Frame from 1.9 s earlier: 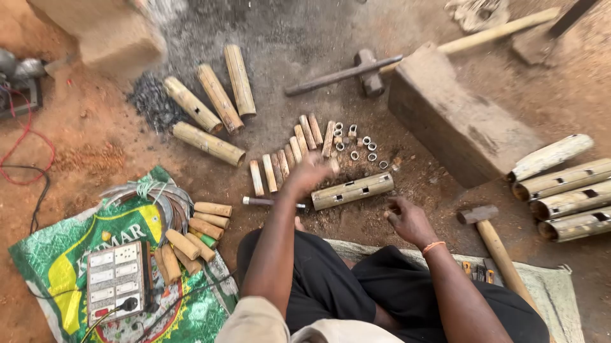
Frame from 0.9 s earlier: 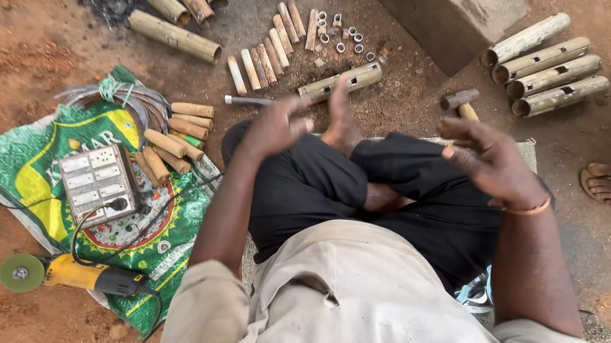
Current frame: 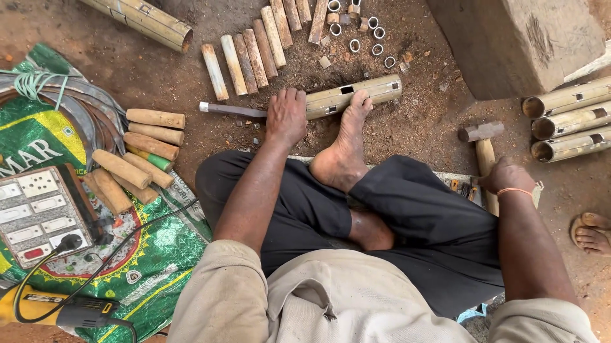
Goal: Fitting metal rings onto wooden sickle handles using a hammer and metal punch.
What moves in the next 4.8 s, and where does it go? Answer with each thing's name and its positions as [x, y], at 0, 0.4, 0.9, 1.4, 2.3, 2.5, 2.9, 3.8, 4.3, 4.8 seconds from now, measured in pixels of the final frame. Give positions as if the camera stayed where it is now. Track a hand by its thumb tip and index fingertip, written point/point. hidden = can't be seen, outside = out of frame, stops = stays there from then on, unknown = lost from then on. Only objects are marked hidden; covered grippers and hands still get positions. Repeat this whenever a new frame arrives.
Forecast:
hammer with wooden handle: [487, 162] [500, 152] [524, 108] [461, 161] [437, 169] [435, 199] [442, 221] [354, 142] [330, 110] [333, 174]
metal chisel with silver end: [239, 111] [239, 111] [240, 130] [258, 87] [295, 114] [301, 111] [295, 107] [286, 113] [282, 107] hidden
left hand: [292, 116]/[298, 99] [301, 107]/[288, 90] [236, 112]/[227, 121] [249, 80]/[247, 77] [322, 100]/[312, 114] [327, 102]/[316, 116] [322, 96]/[315, 111] [307, 91]/[307, 94] [303, 88]/[304, 105] [318, 90]/[319, 95]
right hand: [472, 181]/[506, 166] [489, 169]/[512, 162] [471, 113]/[508, 99] [413, 132]/[426, 128] [437, 174]/[433, 160] [443, 202]/[432, 173] [454, 234]/[442, 184] [352, 129]/[366, 104] [331, 107]/[329, 76] [362, 166]/[367, 139]

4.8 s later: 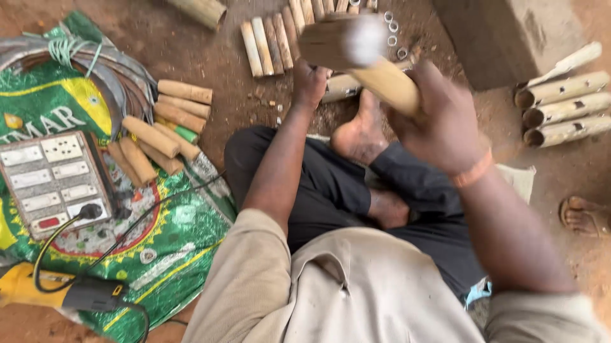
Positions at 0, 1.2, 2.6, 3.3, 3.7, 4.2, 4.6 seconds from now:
bamboo tube with square holes: [344, 87] [344, 87] [344, 87] [344, 87] [344, 87] [344, 87] [369, 72]
hammer with wooden handle: [391, 84] [584, 177] [397, 90] [322, 99] [425, 101] [416, 129] [412, 146]
metal chisel with silver end: hidden [354, 63] [298, 87] [289, 87] [284, 87] [357, 63] [432, 113]
left hand: [332, 52]/[330, 60] [372, 69]/[355, 74] [316, 68]/[320, 78] [275, 79]/[279, 76] [299, 70]/[300, 65] [383, 60]/[381, 43] [333, 100]/[323, 69]
right hand: [392, 108]/[402, 77] [565, 181]/[580, 146] [374, 132]/[412, 62] [321, 132]/[331, 75] [385, 102]/[400, 89] [394, 125]/[420, 87] [419, 120]/[421, 110]

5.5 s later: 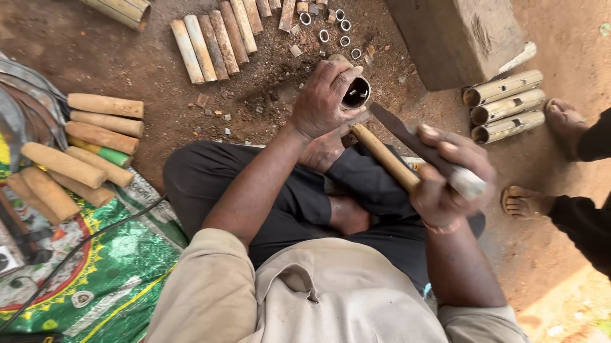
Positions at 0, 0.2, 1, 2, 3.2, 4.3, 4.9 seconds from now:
bamboo tube with square holes: [348, 84] [344, 83] [328, 83] [309, 76] [305, 81] [318, 90] [310, 82]
metal chisel with silver end: [425, 150] [380, 119] [373, 107] [402, 152] [440, 147] [449, 147] [338, 92]
left hand: [370, 114]/[361, 69] [370, 108]/[362, 66] [363, 115]/[358, 75] [268, 86]/[269, 54] [239, 71]/[242, 83] [255, 77]/[258, 86] [255, 73]/[256, 87]
right hand: [420, 162]/[445, 145] [386, 129]/[400, 116] [374, 121]/[385, 106] [407, 152]/[416, 144] [445, 144]/[446, 138] [442, 142]/[451, 142] [348, 90]/[352, 85]

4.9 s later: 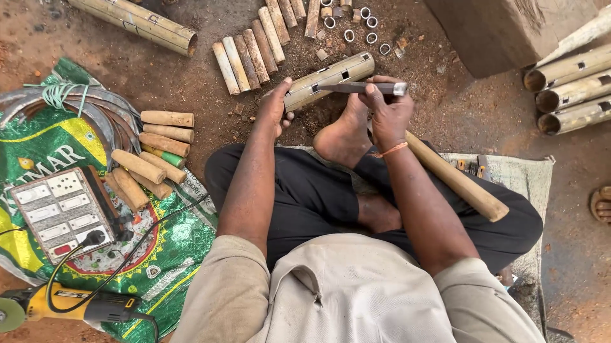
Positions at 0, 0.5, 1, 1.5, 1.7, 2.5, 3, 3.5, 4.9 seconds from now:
bamboo tube with square holes: [327, 81] [333, 82] [338, 88] [328, 82] [334, 77] [334, 74] [334, 72] [335, 77] [330, 75]
metal chisel with silver end: [363, 88] [360, 94] [397, 102] [428, 88] [387, 102] [345, 113] [323, 111] [323, 120] [410, 70]
left hand: [289, 79]/[293, 92] [295, 82]/[294, 95] [296, 85]/[299, 95] [298, 89]/[281, 85] [290, 79]/[301, 110] [290, 81]/[306, 110] [287, 82]/[303, 113] [289, 82]/[308, 103] [284, 77]/[291, 96]
right hand: [372, 84]/[377, 80] [353, 94]/[362, 86] [381, 92]/[387, 89] [438, 85]/[443, 82] [390, 103]/[396, 97] [347, 115]/[353, 105] [310, 110]/[321, 99] [311, 113]/[319, 104] [415, 70]/[421, 62]

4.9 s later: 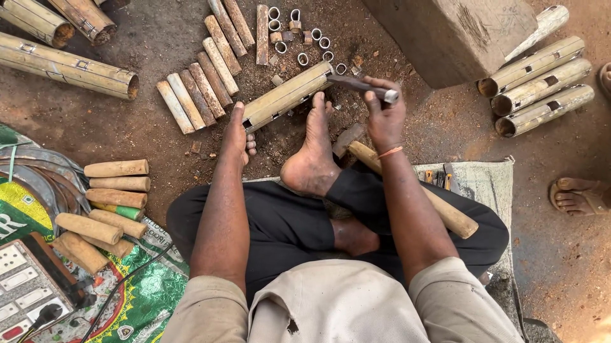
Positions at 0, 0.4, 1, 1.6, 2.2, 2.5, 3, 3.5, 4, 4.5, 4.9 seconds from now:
bamboo tube with square holes: [286, 96] [285, 94] [289, 95] [287, 94] [282, 88] [289, 90] [345, 97] [533, 86] [564, 46] stops
hammer with wooden handle: [408, 186] [408, 186] [408, 186] [408, 186] [408, 186] [408, 186] [408, 186] [408, 186] [408, 186] [405, 160] [407, 157]
metal chisel with silver end: [363, 87] [355, 77] [358, 82] [426, 114] [410, 131] stops
left hand: [238, 104]/[250, 120] [238, 102]/[246, 118] [238, 101]/[248, 119] [237, 99]/[243, 117] [232, 93]/[249, 112] [247, 94]/[263, 111] [297, 120]/[308, 121] [383, 173]/[368, 136] [335, 214]/[325, 189] [292, 188]/[273, 161] [351, 243]/[349, 216]
right hand: [366, 90]/[370, 82] [350, 77]/[355, 69] [359, 83]/[362, 76] [422, 123]/[439, 107] outside/[570, 150] [421, 160]/[419, 139] [340, 162]/[339, 130] [492, 108]/[483, 106] [470, 99]/[475, 90] [374, 160]/[386, 140] [375, 141]/[379, 128]

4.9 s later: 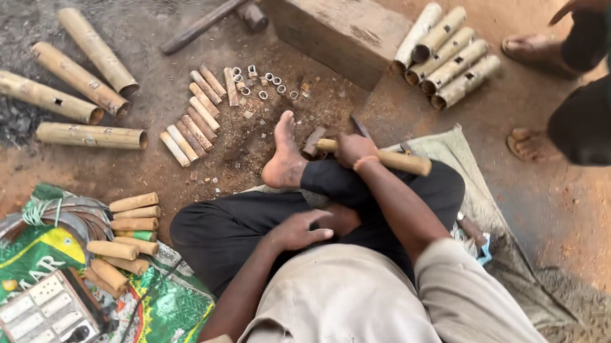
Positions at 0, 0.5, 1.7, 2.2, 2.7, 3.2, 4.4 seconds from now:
hammer with wooden handle: [367, 154] [437, 31] [411, 142] [407, 133] stops
left hand: [327, 233]/[325, 214] [209, 210]/[183, 201] [331, 256]/[335, 246] [280, 240]/[261, 225] [294, 224]/[276, 205] [242, 189]/[228, 176] [188, 144]/[170, 138]
right hand: [338, 150]/[340, 140] outside [407, 160]/[416, 150] [303, 194]/[302, 170] [327, 171]/[338, 154] [332, 178]/[358, 159] [319, 172]/[329, 156]

